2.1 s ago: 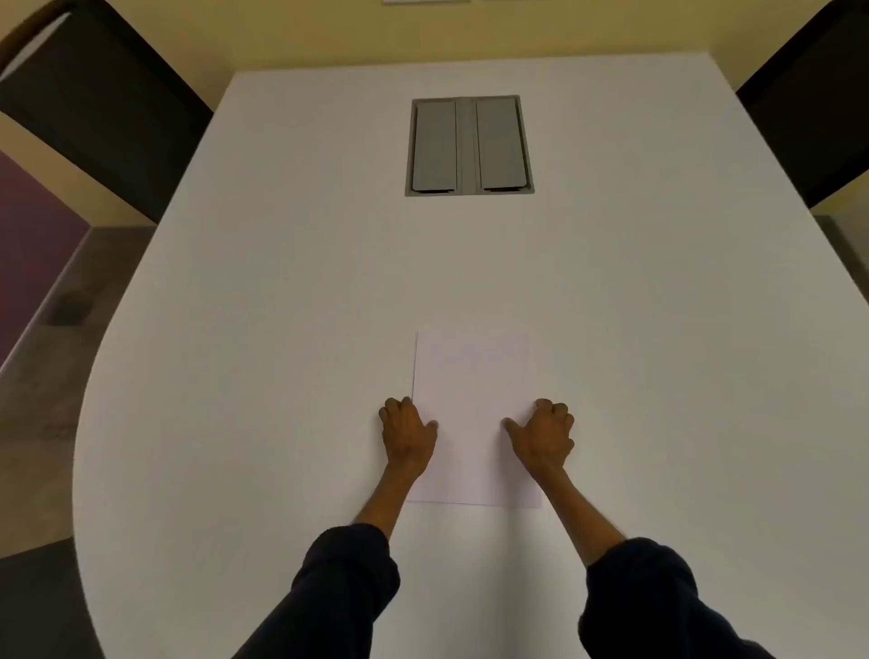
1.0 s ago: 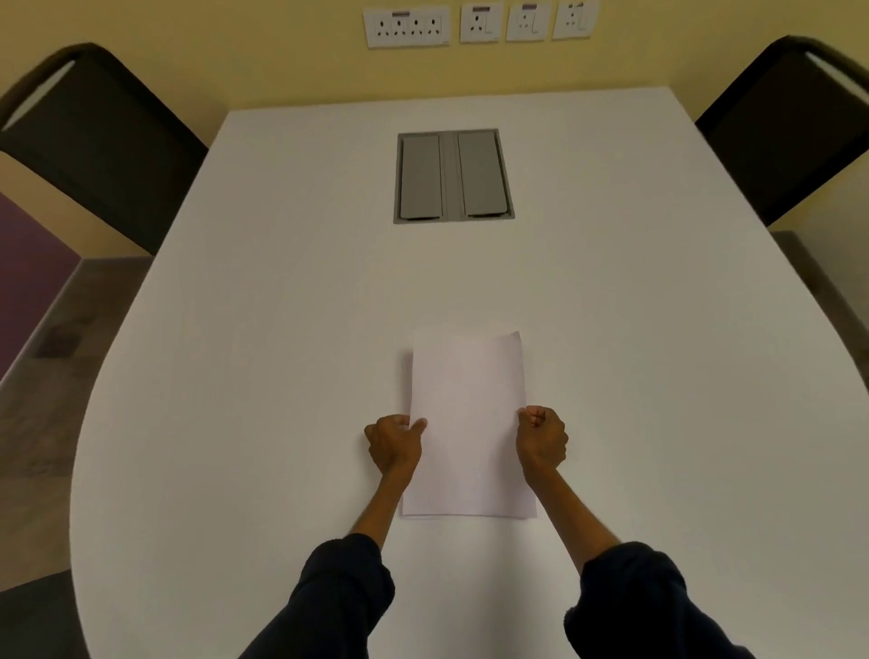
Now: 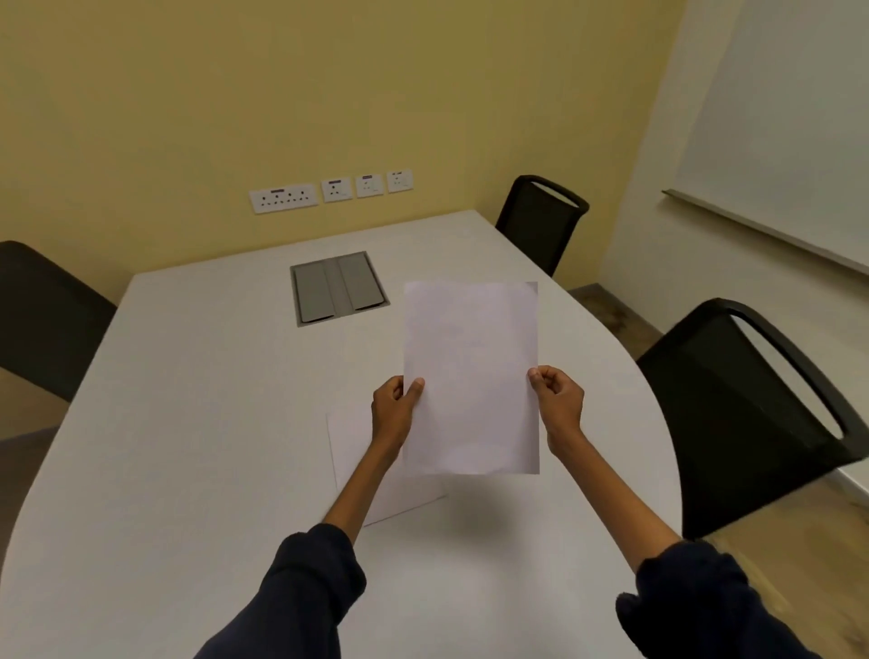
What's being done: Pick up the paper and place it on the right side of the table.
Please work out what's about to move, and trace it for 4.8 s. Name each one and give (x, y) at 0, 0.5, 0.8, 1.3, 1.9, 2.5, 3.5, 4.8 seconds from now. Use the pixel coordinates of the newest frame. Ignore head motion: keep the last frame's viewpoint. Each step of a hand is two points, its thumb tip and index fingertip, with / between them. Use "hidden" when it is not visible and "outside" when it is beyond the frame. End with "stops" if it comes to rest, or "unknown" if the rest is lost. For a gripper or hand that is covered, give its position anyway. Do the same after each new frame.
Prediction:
white paper sheet: (471, 376) (606, 397) (701, 412) (719, 368) (646, 308) (553, 338) (568, 428) (568, 430)
left hand: (420, 380)/(417, 393) (563, 412)/(556, 424) (671, 437)/(655, 450) (704, 378)/(693, 392) (651, 315)/(651, 331) (583, 347)/(595, 361) (596, 438)/(611, 442) (614, 419)/(578, 433)
right hand: (533, 371)/(532, 375) (708, 401)/(695, 405) (838, 423)/(831, 430) (840, 367)/(827, 372) (725, 286)/(716, 292) (598, 293)/(599, 296) (581, 377)/(576, 378) (595, 396)/(565, 383)

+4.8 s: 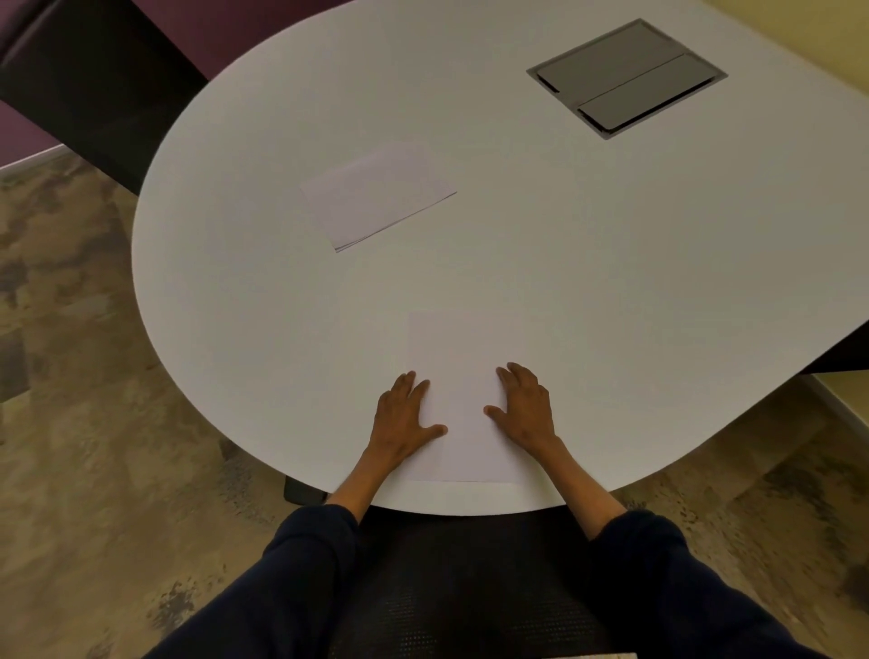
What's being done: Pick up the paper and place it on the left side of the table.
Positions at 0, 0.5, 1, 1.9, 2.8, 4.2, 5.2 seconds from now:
left hand: (446, 424)/(420, 376) (365, 362)/(343, 333) (33, 330)/(11, 291) outside outside (291, 147)/(302, 135) (331, 185)/(338, 166)
right hand: (488, 405)/(506, 367) (440, 345)/(460, 316) (196, 285)/(244, 229) outside (25, 51)/(74, 42) (337, 208)/(364, 208) (354, 217)/(383, 223)

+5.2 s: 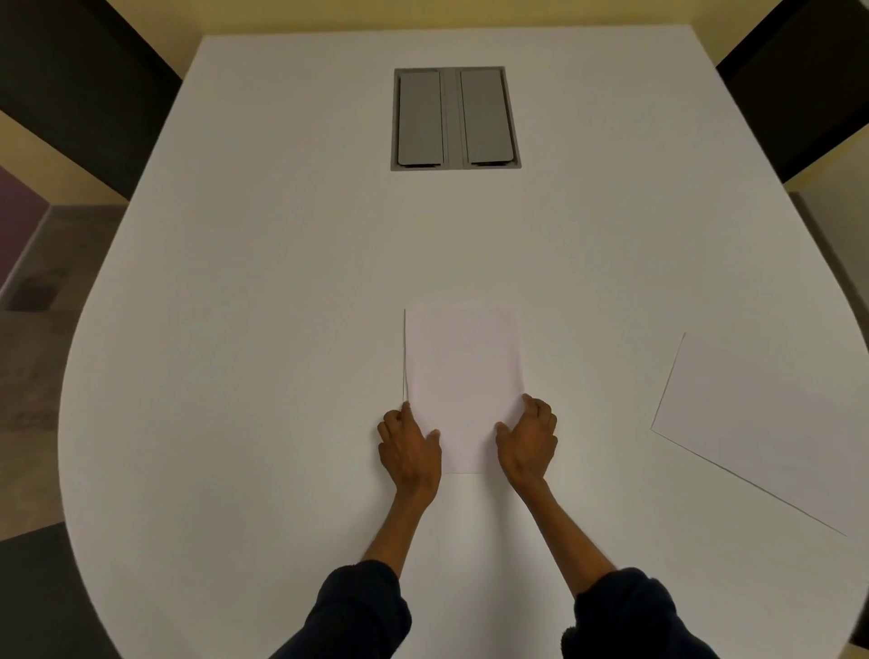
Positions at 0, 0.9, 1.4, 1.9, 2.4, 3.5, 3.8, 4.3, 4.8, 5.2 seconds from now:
white paper sheet: (463, 387) (467, 375) (471, 360) (574, 341) outside outside outside outside outside outside
left hand: (437, 431)/(405, 408) (426, 419)/(408, 419) (428, 411)/(426, 423) (499, 393)/(480, 421) outside/(823, 533) outside outside outside outside outside
right hand: (501, 427)/(527, 400) (520, 407)/(522, 407) (536, 397)/(534, 397) (650, 410)/(642, 408) outside outside outside outside outside outside

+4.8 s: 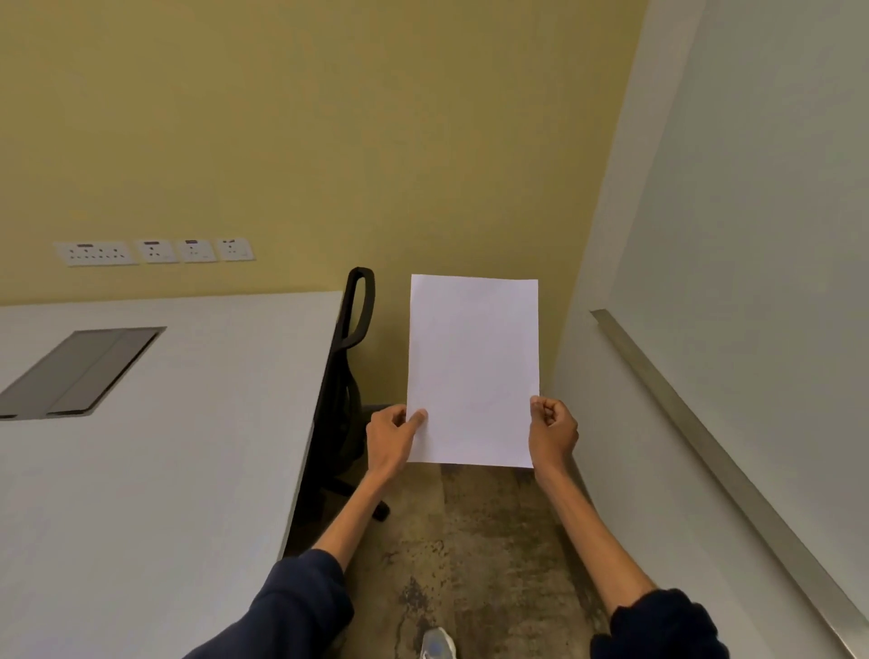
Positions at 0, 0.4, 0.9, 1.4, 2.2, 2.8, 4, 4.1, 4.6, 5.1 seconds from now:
white paper sheet: (472, 370) (445, 301) (389, 272) (298, 281) (245, 357) (264, 386) (269, 390) stops
left hand: (424, 412)/(422, 425) (410, 324)/(409, 338) (370, 285)/(371, 296) (303, 293)/(312, 300) (262, 349)/(271, 354) (276, 374)/(282, 375) (278, 377)/(262, 378) (278, 377)/(262, 378) (254, 349)/(233, 357) (210, 343)/(180, 353)
right hand: (535, 401)/(531, 405) (491, 310)/(489, 314) (431, 269)/(429, 275) (344, 256)/(344, 258) (282, 313)/(277, 315) (289, 334)/(286, 337) (289, 335)/(272, 340) (289, 335)/(272, 340) (264, 329)/(251, 328) (207, 308)/(191, 310)

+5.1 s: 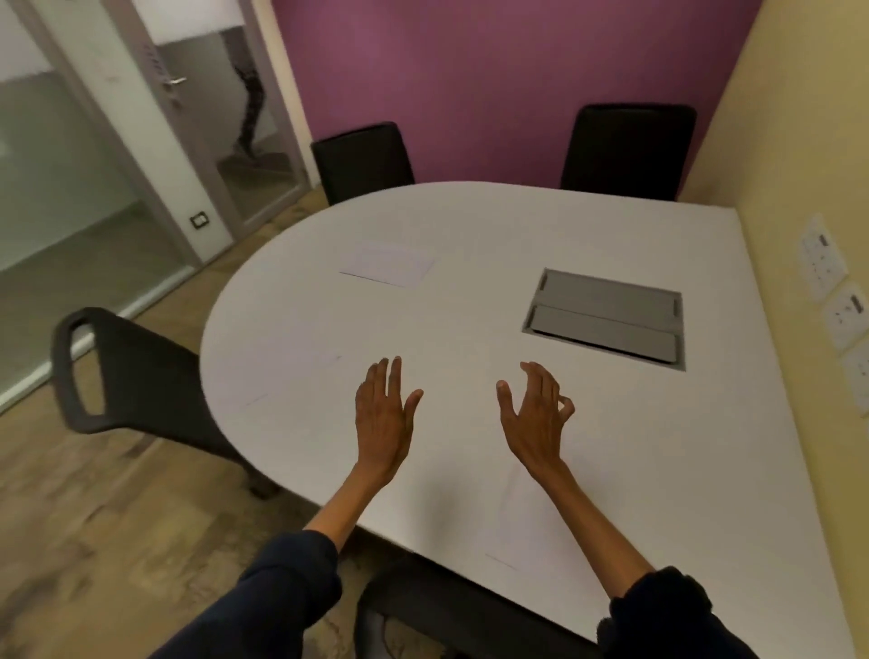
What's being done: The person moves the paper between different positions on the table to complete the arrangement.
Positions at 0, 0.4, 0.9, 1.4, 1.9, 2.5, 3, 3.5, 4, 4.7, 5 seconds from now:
left hand: (417, 392)/(394, 362) (203, 384)/(172, 361) outside outside outside outside (80, 166)/(73, 156) (191, 151)/(193, 143) (267, 149)/(273, 150) (339, 178)/(342, 184) (358, 196)/(366, 201)
right hand: (504, 385)/(519, 369) (302, 351)/(321, 328) outside/(22, 341) outside outside (8, 196)/(30, 185) (119, 162)/(138, 156) (211, 153)/(228, 151) (270, 160)/(283, 164) (327, 208)/(335, 216) (334, 228)/(340, 239)

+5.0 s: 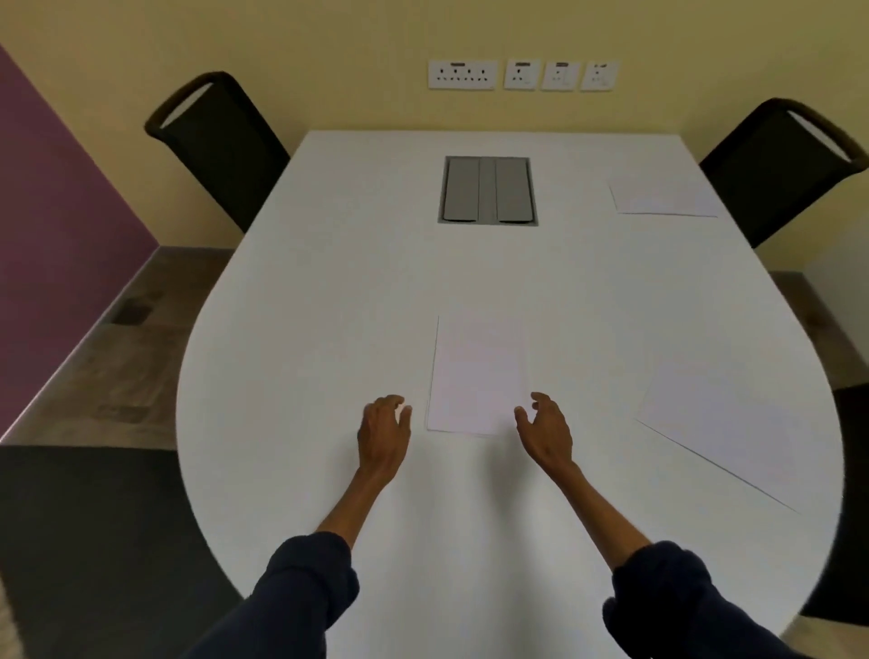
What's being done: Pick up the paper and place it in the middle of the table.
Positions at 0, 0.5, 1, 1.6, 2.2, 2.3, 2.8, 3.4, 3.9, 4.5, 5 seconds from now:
white paper sheet: (478, 374) (478, 374) (478, 371) (485, 356) (451, 307) (420, 308) (257, 341) (58, 413) (110, 344) (258, 353) (272, 416)
left hand: (405, 408)/(399, 401) (434, 409)/(422, 403) (441, 409)/(433, 405) (430, 399)/(433, 400) (380, 381)/(389, 376) (354, 387)/(359, 376) (154, 460)/(169, 471) outside outside/(3, 427) (171, 364)/(175, 370) (215, 413)/(188, 416)
right hand: (521, 409)/(534, 395) (514, 411)/(540, 406) (505, 422)/(528, 413) (537, 394)/(534, 397) (514, 363)/(513, 362) (493, 361)/(492, 357) (337, 413)/(340, 403) (143, 502)/(147, 495) (156, 430)/(140, 428) (254, 443)/(272, 437) (268, 492)/(283, 491)

